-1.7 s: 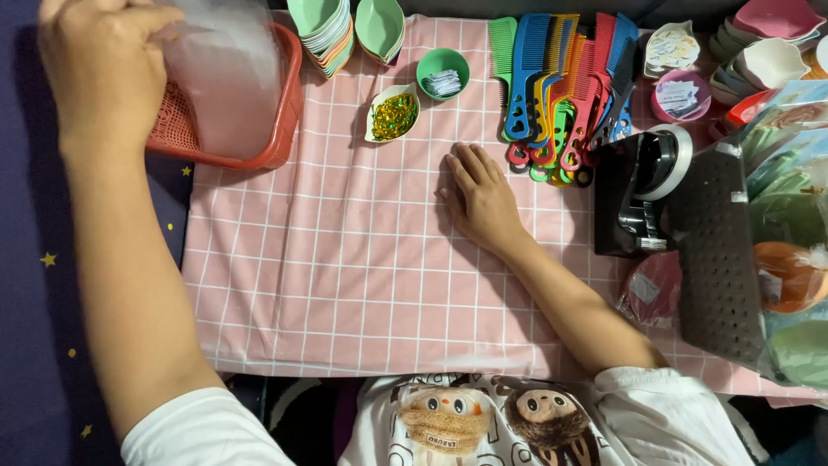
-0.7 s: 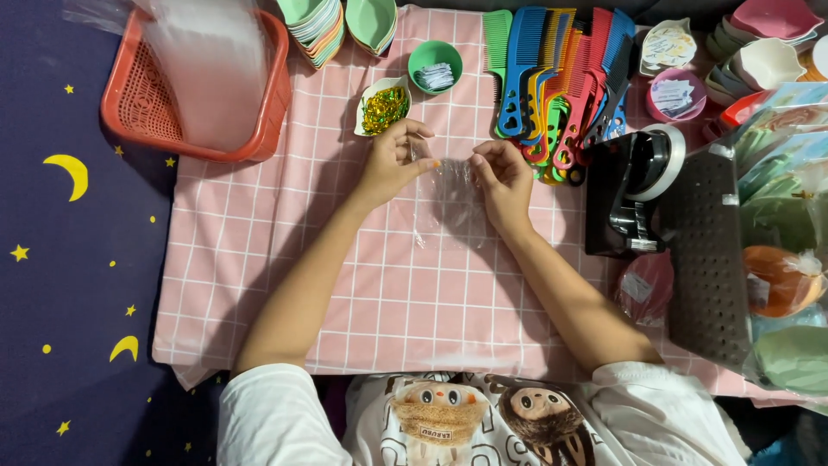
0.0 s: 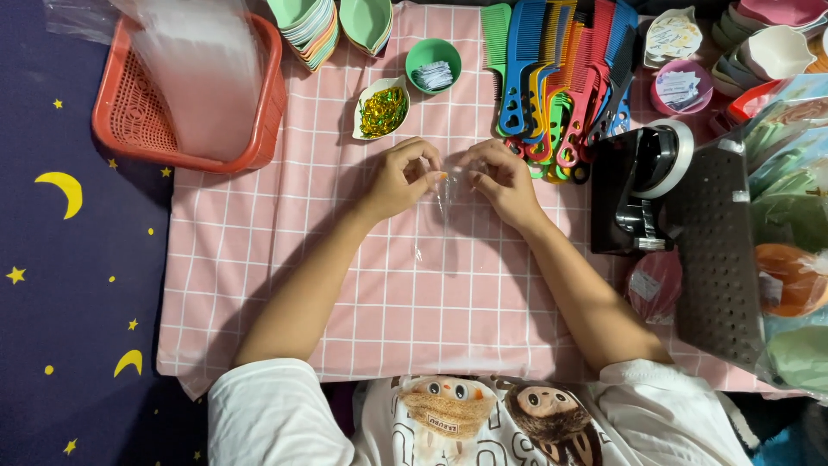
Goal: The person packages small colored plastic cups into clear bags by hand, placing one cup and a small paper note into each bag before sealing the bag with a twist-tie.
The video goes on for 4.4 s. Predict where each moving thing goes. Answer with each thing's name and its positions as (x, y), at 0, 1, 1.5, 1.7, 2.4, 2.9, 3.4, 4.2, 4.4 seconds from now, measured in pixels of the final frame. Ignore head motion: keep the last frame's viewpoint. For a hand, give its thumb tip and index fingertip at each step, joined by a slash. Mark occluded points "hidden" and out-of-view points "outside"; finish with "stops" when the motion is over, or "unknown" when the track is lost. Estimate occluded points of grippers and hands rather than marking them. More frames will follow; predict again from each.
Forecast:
small white paper note: hidden hidden hidden hidden hidden (456, 63) (449, 152) (439, 147) (451, 162)
white leaf-shaped dish of twist-ties: (382, 110) (384, 103) (370, 95) (367, 97) (370, 112) stops
left hand: (443, 172)/(439, 170) (397, 127)/(396, 115) (384, 115)/(381, 121) (385, 121)/(380, 125) (428, 72)/(430, 79) (440, 57)/(452, 56) (435, 158)/(444, 150) (422, 141)/(422, 134) (443, 161)/(438, 154)
right hand: (467, 176)/(459, 163) (463, 178)/(473, 190) (464, 179)/(475, 192) (463, 179)/(474, 192) (465, 177)/(478, 192) (466, 179)/(478, 190) (459, 187)/(467, 196) (461, 175)/(467, 200) (459, 176)/(473, 203)

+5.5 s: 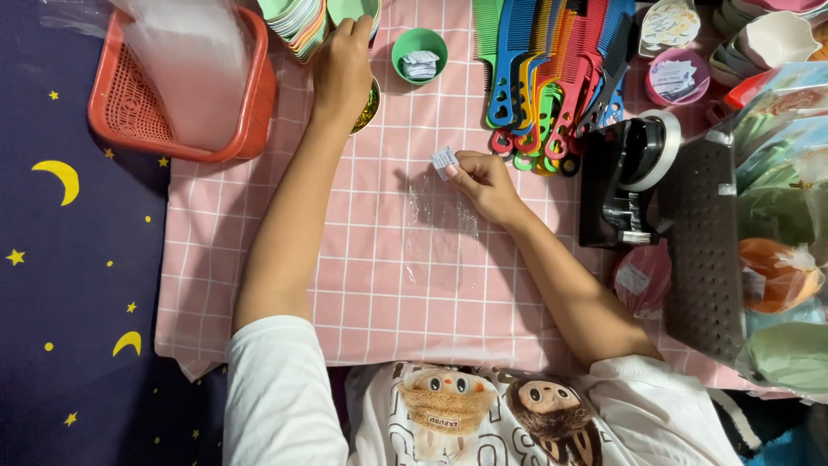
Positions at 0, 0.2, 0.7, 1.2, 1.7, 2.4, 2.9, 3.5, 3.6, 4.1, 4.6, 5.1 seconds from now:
clear plastic bag: (440, 228) (440, 228) (464, 226) (470, 230) (470, 227) (466, 220) (456, 225) (439, 231) (426, 234) (370, 233) (393, 234) (397, 230)
small white paper note: (444, 162) (444, 161) (449, 160) (446, 159) (436, 170) (430, 159) (421, 154) (422, 159) (422, 160) (422, 163) (438, 132) (419, 158)
light green leaf-shaped cup: (353, 9) (349, 7) (421, 109) (423, 154) (429, 163) (431, 160) (421, 154) (421, 154) (421, 154) (423, 161) (436, 136) (423, 156)
left hand: (345, 53)/(365, 33) (342, 48)/(363, 31) (414, 147)/(424, 147) (424, 178)/(412, 135) (429, 178)/(437, 144) (422, 154)/(432, 151) (451, 199)/(443, 167) (440, 197)/(433, 178) (433, 198)/(428, 173) (401, 185)/(394, 162) (406, 189)/(404, 186) (409, 183)/(400, 169)
right hand: (445, 167)/(468, 191) (444, 166)/(467, 190) (461, 153)/(472, 186) (451, 155)/(468, 187) (439, 170)/(447, 174) (458, 149)/(457, 158) (447, 160)/(450, 166) (446, 175)/(446, 169) (435, 187)/(444, 181) (433, 173)/(440, 172) (452, 156)/(451, 152) (441, 173)/(441, 172)

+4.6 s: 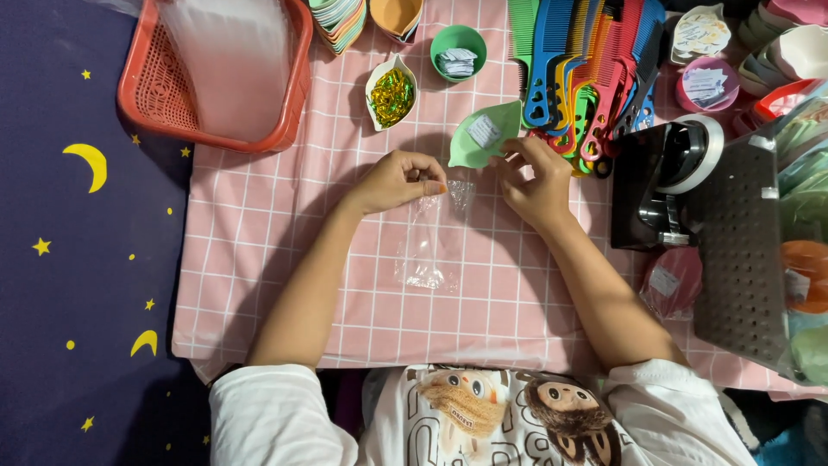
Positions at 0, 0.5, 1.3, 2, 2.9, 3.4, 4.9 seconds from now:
clear plastic bag: (433, 233) (435, 229) (444, 227) (453, 215) (467, 211) (456, 210) (455, 205)
small white paper note: (484, 131) (463, 157) (458, 163) (471, 153) (470, 164) (469, 181) (453, 203)
light green leaf-shaped cup: (484, 135) (470, 154) (465, 157) (476, 146) (474, 155) (473, 174) (459, 200)
left hand: (449, 187)/(446, 184) (450, 182)/(440, 167) (457, 168)/(445, 141) (463, 169)/(459, 160) (465, 179)/(461, 171) (464, 179)/(465, 173) (461, 179)/(462, 138)
right hand: (496, 155)/(498, 151) (486, 172)/(487, 170) (480, 171)/(482, 173) (496, 156)/(496, 158) (500, 158)/(506, 122) (495, 173)/(489, 125) (477, 175)/(476, 164)

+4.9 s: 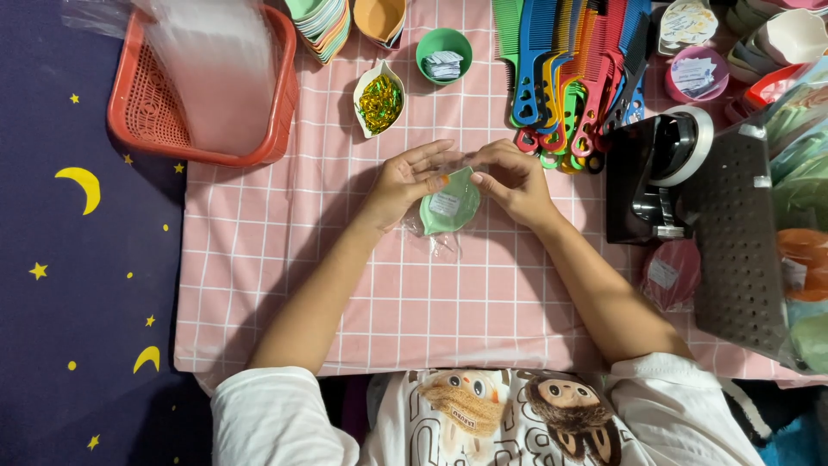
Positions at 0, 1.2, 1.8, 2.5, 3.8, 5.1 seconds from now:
clear plastic bag: (446, 207) (452, 196) (459, 195) (464, 200) (478, 225) (475, 233)
light green leaf-shaped cup: (450, 202) (450, 194) (461, 193) (465, 199) (478, 229) (476, 238)
left hand: (452, 181)/(451, 139) (448, 169)/(451, 146) (456, 168)/(445, 147) (457, 168)/(449, 154) (456, 172)/(462, 170) (461, 177)/(455, 171)
right hand: (467, 176)/(466, 165) (494, 147)/(504, 128) (472, 154)/(467, 144) (475, 150)/(460, 156) (465, 183)/(465, 187) (450, 202)/(456, 196)

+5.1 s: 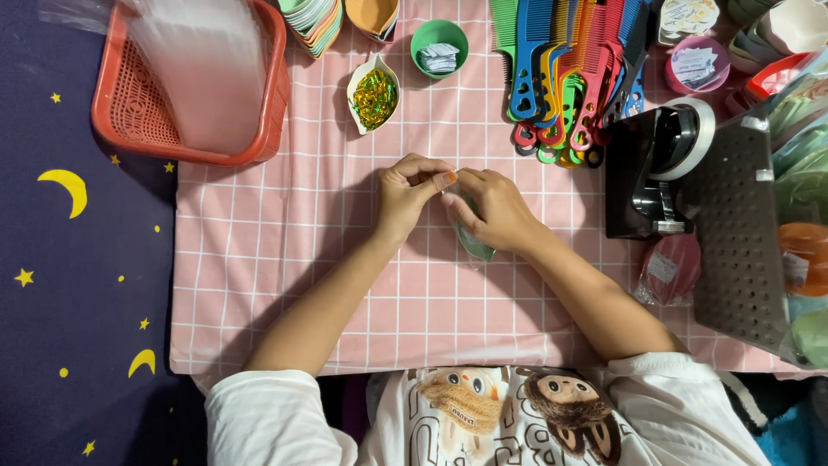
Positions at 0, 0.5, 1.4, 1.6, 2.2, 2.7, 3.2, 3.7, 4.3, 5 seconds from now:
clear plastic bag: (472, 230) (466, 217) (434, 247) (399, 239) (399, 237) (397, 235) (396, 233) (416, 217) (441, 196) (443, 198)
small white paper note: hidden (463, 220) (428, 255) (397, 246) (394, 245) (390, 244) (390, 242) (412, 228) (441, 206) (439, 208)
light green leaf-shaped cup: (474, 236) (467, 219) (432, 252) (399, 243) (398, 241) (396, 239) (396, 237) (416, 222) (442, 200) (444, 203)
gold twist-tie: hidden hidden hidden hidden hidden hidden (375, 77) (396, 103) (441, 159) (442, 162)
left hand: (458, 173)/(451, 168) (469, 174)/(469, 188) (447, 227)/(457, 220) (413, 216)/(426, 208) (406, 210)/(422, 211) (406, 209)/(421, 211) (407, 206)/(424, 208) (415, 190)/(431, 187) (440, 170)/(434, 158) (443, 167)/(433, 165)
right hand: (447, 199)/(452, 193) (466, 175)/(443, 166) (467, 166)/(457, 166) (471, 158)/(469, 151) (394, 91)/(388, 86) (394, 83)/(389, 88) (386, 64)/(376, 75) (409, 92)/(393, 82) (447, 160)/(443, 133) (446, 164)/(454, 125)

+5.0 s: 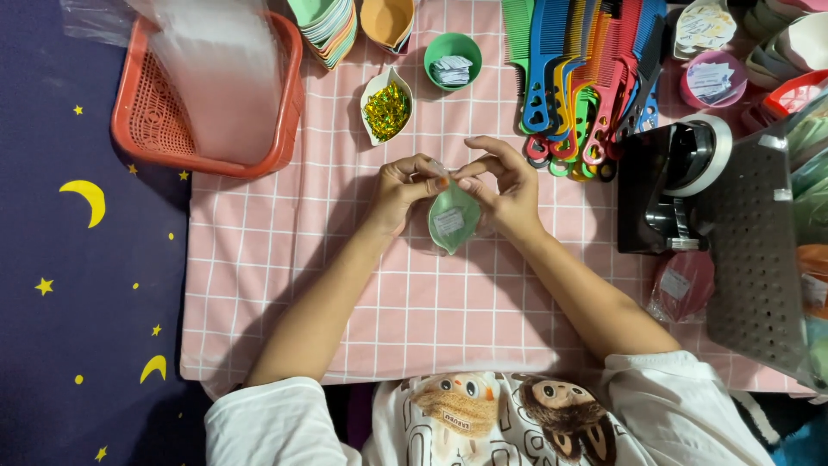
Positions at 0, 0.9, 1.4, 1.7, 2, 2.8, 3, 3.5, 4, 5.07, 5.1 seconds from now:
clear plastic bag: (453, 211) (436, 223) (445, 219) (453, 221) (459, 220) (460, 214) (458, 212) (457, 218) (462, 221) (453, 245) (453, 245)
small white paper note: (449, 221) (424, 233) (436, 229) (444, 231) hidden hidden hidden (450, 224) hidden (446, 248) (446, 248)
light green leaf-shaped cup: (454, 216) (436, 225) (448, 220) (454, 223) (461, 221) (462, 213) (458, 211) (457, 216) (462, 220) (454, 245) (455, 245)
left hand: (453, 180)/(443, 178) (454, 186)/(449, 178) (454, 181)/(452, 174) (453, 186)/(457, 178) (458, 189)/(460, 174) (454, 185)/(464, 177) (450, 180)/(460, 174) (454, 180)/(457, 178) (457, 186)/(463, 177) (468, 201)/(464, 198) (469, 203)/(464, 200)
right hand: (457, 178)/(465, 141) (449, 186)/(453, 183) (453, 176)/(459, 173) (452, 178)/(455, 173) (460, 171)/(462, 170) (460, 170)/(461, 167) (459, 171)/(460, 162) (462, 175)/(461, 168) (461, 174)/(461, 168) (457, 185)/(455, 164) (456, 187)/(453, 165)

